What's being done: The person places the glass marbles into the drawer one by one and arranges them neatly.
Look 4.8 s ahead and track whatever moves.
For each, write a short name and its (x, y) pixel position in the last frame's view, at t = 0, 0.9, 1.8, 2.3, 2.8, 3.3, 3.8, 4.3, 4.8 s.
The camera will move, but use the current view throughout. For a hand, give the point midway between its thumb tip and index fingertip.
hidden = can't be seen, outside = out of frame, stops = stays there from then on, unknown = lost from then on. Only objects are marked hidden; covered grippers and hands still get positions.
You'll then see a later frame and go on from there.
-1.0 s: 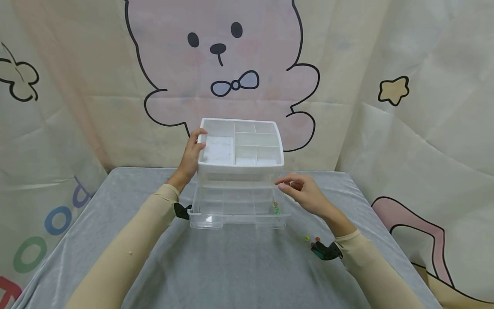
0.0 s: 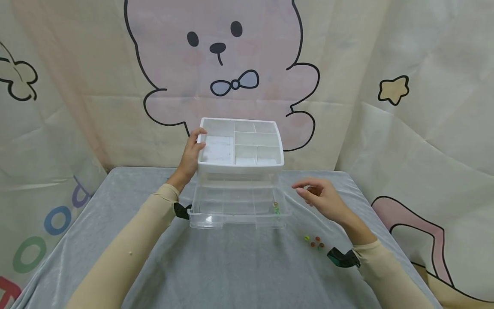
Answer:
red glass marble: (317, 239) (317, 239) (317, 239) (317, 239) (318, 238) (317, 238) (317, 233) (316, 224) (315, 219)
right hand: (300, 191) (311, 210) (317, 228) (320, 237) (320, 239) (321, 241) (322, 234) (320, 227) (318, 222)

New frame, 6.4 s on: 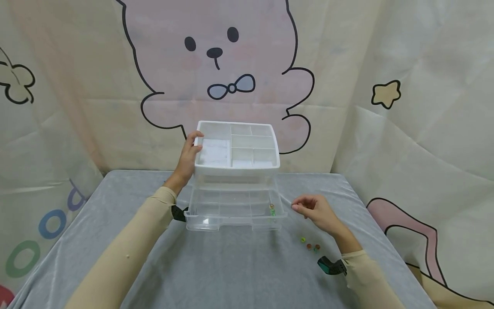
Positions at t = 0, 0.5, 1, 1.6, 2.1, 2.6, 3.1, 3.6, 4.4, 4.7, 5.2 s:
red glass marble: (293, 205) (292, 196) (287, 192) (276, 191) (269, 192) (266, 192) (266, 193) (267, 208) stops
right hand: (297, 208) (296, 198) (291, 194) (280, 193) (274, 194) (271, 194) (270, 195) (274, 193) (290, 192) (296, 194) (304, 199)

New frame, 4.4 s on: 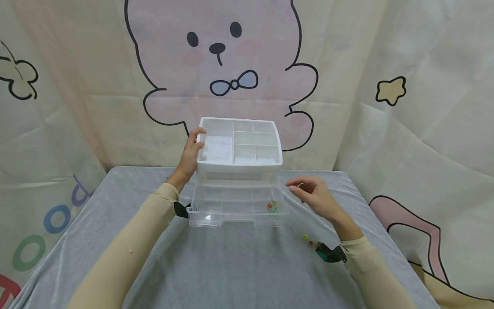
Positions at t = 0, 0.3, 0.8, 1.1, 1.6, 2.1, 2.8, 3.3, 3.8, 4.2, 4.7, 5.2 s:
yellow-green glass marble: (305, 237) (305, 237) (305, 237) (305, 237) (305, 237) (305, 237) (305, 237) (305, 237) (305, 236) (305, 233) (304, 223) (302, 211)
right hand: (293, 190) (299, 191) (307, 197) (310, 203) (312, 219) (311, 231) (309, 237) (309, 238) (309, 239) (310, 237) (308, 226) (308, 215)

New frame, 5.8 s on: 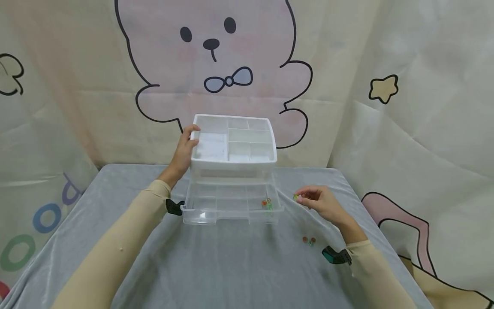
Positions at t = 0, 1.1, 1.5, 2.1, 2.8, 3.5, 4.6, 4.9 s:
yellow-green glass marble: (296, 197) (284, 189) (277, 192) (268, 195) (265, 200) (252, 215) stops
right hand: (301, 200) (288, 192) (281, 195) (272, 198) (269, 203) (276, 192) (298, 199) (302, 204)

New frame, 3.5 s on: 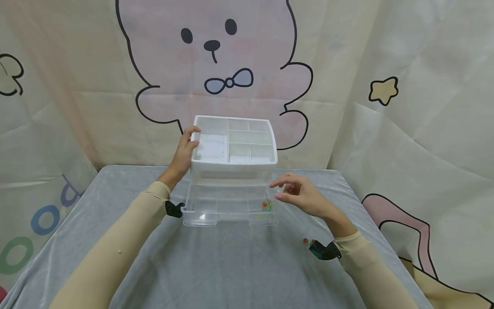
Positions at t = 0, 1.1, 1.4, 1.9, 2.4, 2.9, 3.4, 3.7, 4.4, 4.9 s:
right hand: (277, 193) (299, 201) (302, 206) (305, 214) (309, 221) (312, 223) (316, 228) (316, 231) (317, 240) (317, 243)

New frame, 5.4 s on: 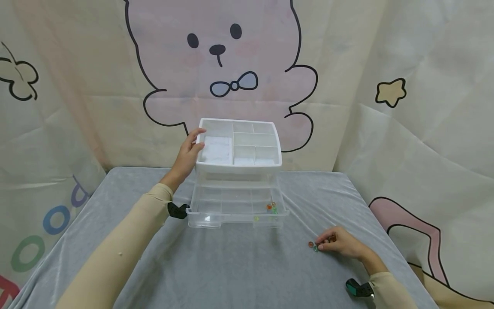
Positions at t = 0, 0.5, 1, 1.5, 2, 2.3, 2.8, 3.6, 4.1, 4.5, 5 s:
dark red glass marble: (316, 245) (317, 237) (315, 225) (310, 218) (308, 207) (307, 201) (302, 195) (288, 190) (279, 191) (274, 192) (270, 196)
right hand: (322, 248) (323, 238) (320, 228) (315, 220) (314, 211) (313, 205) (307, 197) (293, 194) (284, 194) (279, 195) (275, 198)

